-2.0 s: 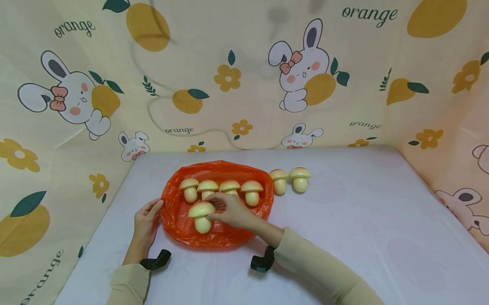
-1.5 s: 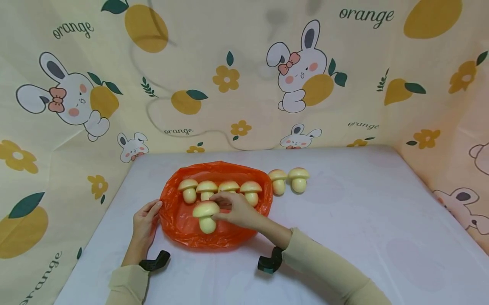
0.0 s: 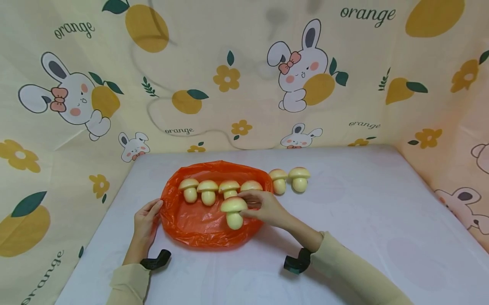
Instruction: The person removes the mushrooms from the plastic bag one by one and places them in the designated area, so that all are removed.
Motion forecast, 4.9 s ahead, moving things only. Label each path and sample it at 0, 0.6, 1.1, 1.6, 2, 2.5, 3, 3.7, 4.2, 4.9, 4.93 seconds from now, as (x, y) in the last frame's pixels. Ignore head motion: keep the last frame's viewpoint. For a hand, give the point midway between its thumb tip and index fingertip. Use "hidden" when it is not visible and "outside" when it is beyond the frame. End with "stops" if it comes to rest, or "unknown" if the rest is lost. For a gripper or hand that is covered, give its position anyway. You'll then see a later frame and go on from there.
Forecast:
toy mushroom: (234, 212) (241, 211) (251, 205) (262, 202) (270, 202) (279, 198) (295, 194) (308, 186) (316, 181) (322, 178) (322, 178)
right hand: (243, 205) (250, 204) (262, 199) (272, 196) (281, 196) (291, 193) (306, 188) (319, 181) (327, 176) (334, 173) (334, 173)

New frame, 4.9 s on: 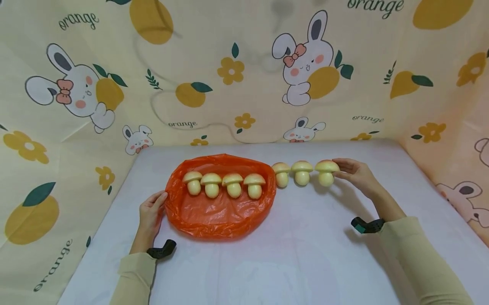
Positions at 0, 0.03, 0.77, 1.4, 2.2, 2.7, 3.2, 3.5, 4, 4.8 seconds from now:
right hand: (337, 167) (337, 167) (335, 167) (333, 167) (340, 164) (339, 163) (329, 170) (318, 175) (309, 180) (288, 187)

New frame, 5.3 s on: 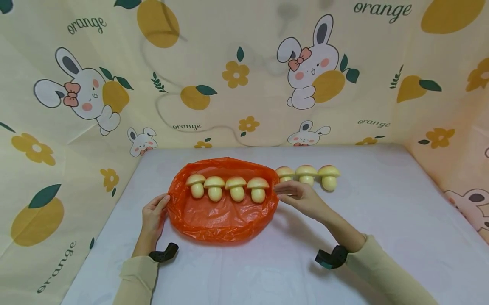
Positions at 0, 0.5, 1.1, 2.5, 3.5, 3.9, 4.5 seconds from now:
toy mushroom: (258, 189) (258, 189) (256, 193) (246, 206) (236, 211) stops
right hand: (280, 193) (268, 191) (255, 190) (250, 202) (244, 205) stops

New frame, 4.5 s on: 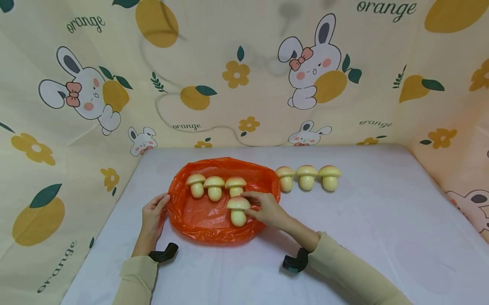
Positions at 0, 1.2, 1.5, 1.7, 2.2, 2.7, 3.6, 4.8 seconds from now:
toy mushroom: (238, 210) (257, 210) (265, 210) (269, 209) (282, 208) (288, 208) (292, 207) (290, 202)
right hand: (247, 203) (266, 203) (274, 203) (278, 203) (291, 202) (297, 202) (299, 200) (300, 196)

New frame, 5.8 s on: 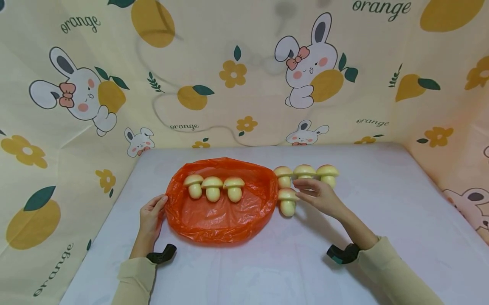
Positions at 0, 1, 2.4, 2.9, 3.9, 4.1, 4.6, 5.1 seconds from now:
right hand: (299, 189) (280, 186) (247, 184) (243, 181) (239, 185) stops

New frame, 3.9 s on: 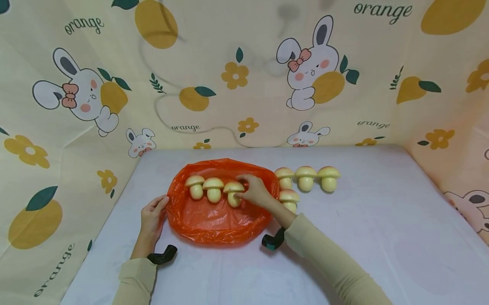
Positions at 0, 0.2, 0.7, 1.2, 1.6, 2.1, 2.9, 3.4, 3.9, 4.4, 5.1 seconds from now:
toy mushroom: (234, 193) (234, 194) (234, 194) (234, 194) (234, 193) (236, 195) (245, 196) (252, 200) (264, 202) (274, 204) (291, 199)
right hand: (240, 186) (240, 187) (240, 187) (240, 187) (241, 186) (244, 188) (253, 188) (259, 192) (272, 195) (281, 196) (299, 191)

